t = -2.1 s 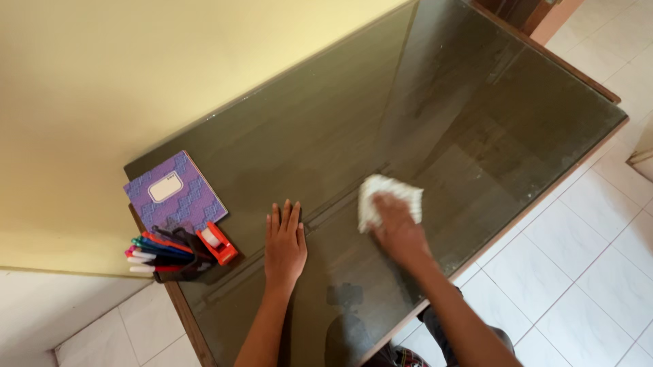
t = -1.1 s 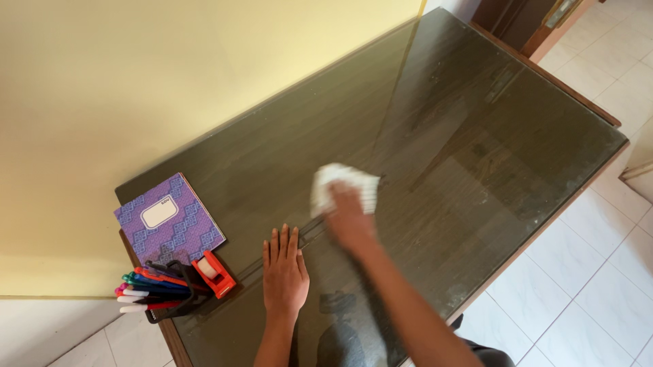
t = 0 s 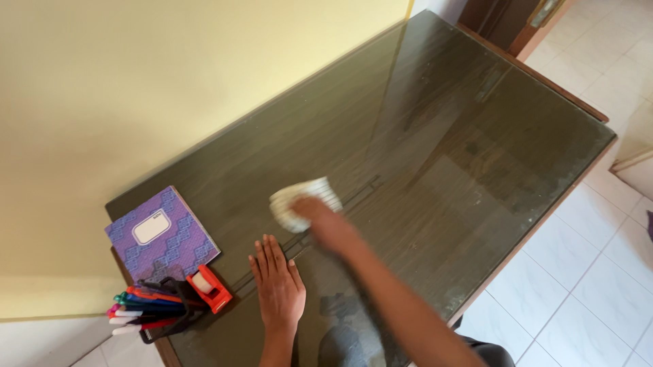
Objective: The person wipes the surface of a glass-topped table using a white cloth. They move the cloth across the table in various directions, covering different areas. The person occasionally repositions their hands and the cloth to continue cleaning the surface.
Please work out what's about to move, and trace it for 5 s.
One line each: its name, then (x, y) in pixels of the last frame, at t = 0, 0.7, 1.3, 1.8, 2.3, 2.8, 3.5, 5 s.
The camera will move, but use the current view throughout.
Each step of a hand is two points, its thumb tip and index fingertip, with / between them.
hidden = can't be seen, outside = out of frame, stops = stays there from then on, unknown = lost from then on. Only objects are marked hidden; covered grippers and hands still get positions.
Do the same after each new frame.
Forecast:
white checked cloth: (304, 203) (303, 220) (318, 219) (500, 194) (399, 244) (338, 302) (362, 296) (316, 265)
left hand: (291, 259)/(270, 237) (290, 257)/(274, 236) (288, 260)/(275, 236) (288, 259)/(274, 238) (287, 260)/(285, 245) (286, 263)/(285, 250) (280, 269)/(285, 257) (218, 362)/(222, 339)
right hand: (319, 220)/(299, 202) (321, 236)/(302, 218) (342, 243)/(327, 220) (480, 209)/(480, 192) (408, 274)/(398, 247) (370, 320)/(347, 297) (382, 330)/(372, 301) (334, 292)/(319, 267)

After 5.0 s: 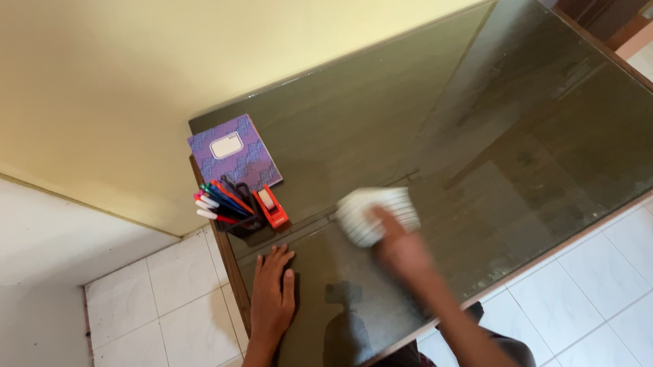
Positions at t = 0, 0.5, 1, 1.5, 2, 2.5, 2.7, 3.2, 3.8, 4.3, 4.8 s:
white checked cloth: (377, 214) (388, 163) (340, 165) (363, 155) (332, 208) (467, 208) (410, 231) (492, 221) (551, 235) (420, 259) (414, 261)
left hand: (288, 269)/(290, 254) (282, 267)/(287, 255) (280, 268)/(285, 257) (280, 269)/(284, 258) (283, 265)/(284, 254) (346, 250)/(343, 235) (382, 225)/(384, 210) (383, 227)/(383, 212) (375, 230)/(385, 213) (373, 225)/(384, 215) (381, 227)/(387, 216)
right hand: (389, 242)/(379, 216) (386, 182)/(372, 164) (340, 186)/(323, 167) (367, 176)/(355, 155) (345, 228)/(323, 209) (466, 236)/(460, 211) (417, 252)/(399, 228) (486, 243)/(482, 215) (534, 255)/(530, 228) (430, 284)/(417, 261) (426, 292)/(416, 264)

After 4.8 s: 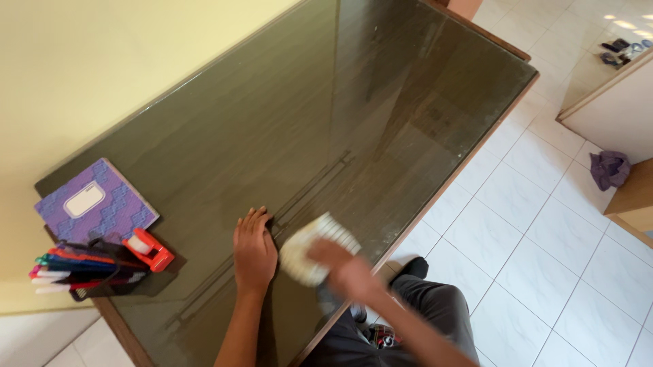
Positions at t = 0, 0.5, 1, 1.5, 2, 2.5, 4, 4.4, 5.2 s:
white checked cloth: (317, 248) (462, 178) (361, 191) (287, 186) (438, 139) (233, 188) (278, 172) (388, 138) (375, 175)
left hand: (264, 229)/(268, 216) (262, 228)/(266, 217) (260, 227)/(254, 208) (260, 227)/(244, 208) (260, 227)/(240, 207) (259, 228)/(243, 212) (257, 228)/(238, 209) stops
right hand: (336, 273)/(318, 250) (460, 203)/(456, 180) (372, 219)/(354, 195) (309, 205)/(288, 183) (425, 153)/(424, 133) (258, 200)/(229, 187) (297, 185)/(276, 167) (382, 156)/(372, 138) (380, 197)/(365, 176)

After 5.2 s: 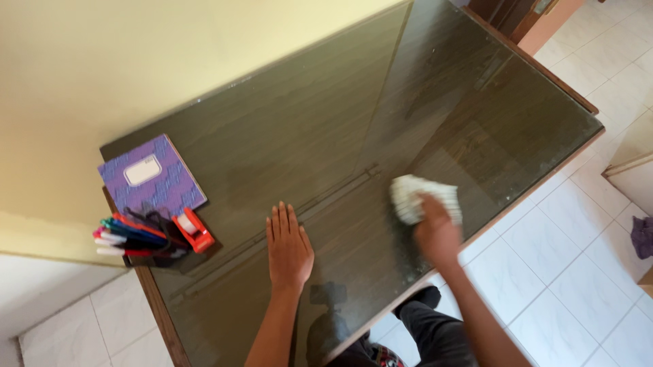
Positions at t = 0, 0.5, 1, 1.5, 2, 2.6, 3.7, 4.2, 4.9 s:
white checked cloth: (424, 201) (417, 227) (404, 256) (352, 293) (466, 215) (523, 200) (482, 170) (486, 177) (433, 189)
left hand: (300, 227)/(288, 207) (310, 233)/(312, 219) (328, 240)/(329, 224) (329, 240)/(328, 221) (342, 222)/(341, 204) (348, 213)/(343, 196) (344, 213)/(337, 191) stops
right hand: (425, 222)/(414, 199) (411, 251)/(395, 225) (419, 281)/(396, 263) (379, 314)/(350, 295) (471, 246)/(471, 223) (518, 217)/(519, 200) (478, 201)/(480, 184) (476, 197)/(471, 174) (434, 215)/(427, 189)

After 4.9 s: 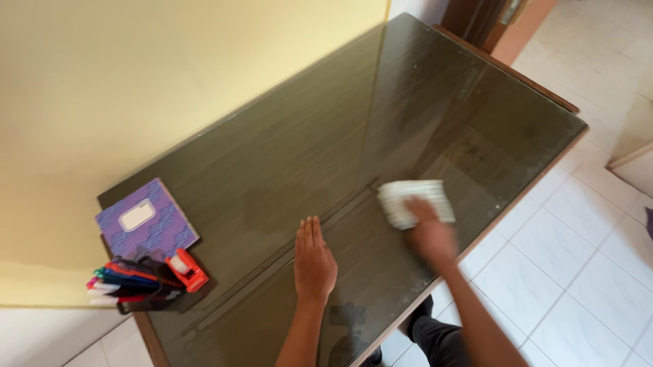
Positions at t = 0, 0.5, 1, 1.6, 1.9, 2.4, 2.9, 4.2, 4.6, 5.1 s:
white checked cloth: (415, 203) (361, 197) (379, 176) (221, 211) (285, 162) (220, 205) (353, 149) (255, 185) (381, 138) (276, 189)
left hand: (322, 244)/(313, 219) (308, 241)/(302, 220) (239, 240)/(228, 223) (247, 251)/(228, 232) (244, 242)/(223, 223) (244, 241)/(229, 226) (242, 240)/(224, 222) stops
right hand: (420, 229)/(410, 204) (377, 218)/(363, 196) (380, 194)/(365, 176) (236, 228)/(215, 220) (292, 177)/(279, 161) (242, 211)/(219, 204) (353, 167)/(348, 154) (274, 201)/(253, 186) (376, 152)/(372, 136) (295, 204)/(271, 193)

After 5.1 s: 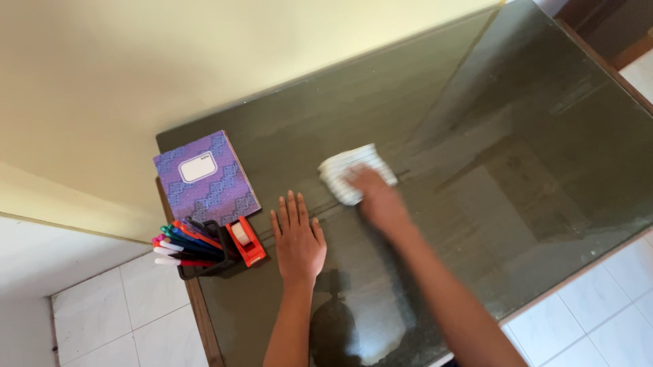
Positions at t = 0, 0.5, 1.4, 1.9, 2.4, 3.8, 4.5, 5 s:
white checked cloth: (356, 173) (398, 179) (413, 165) (339, 189) (429, 185) (385, 192) (380, 167) (384, 178)
right hand: (371, 195)/(350, 176) (404, 202)/(402, 169) (395, 174)/(401, 151) (331, 204)/(332, 183) (410, 198)/(418, 174) (383, 202)/(387, 179) (370, 183)/(371, 158) (376, 200)/(378, 178)

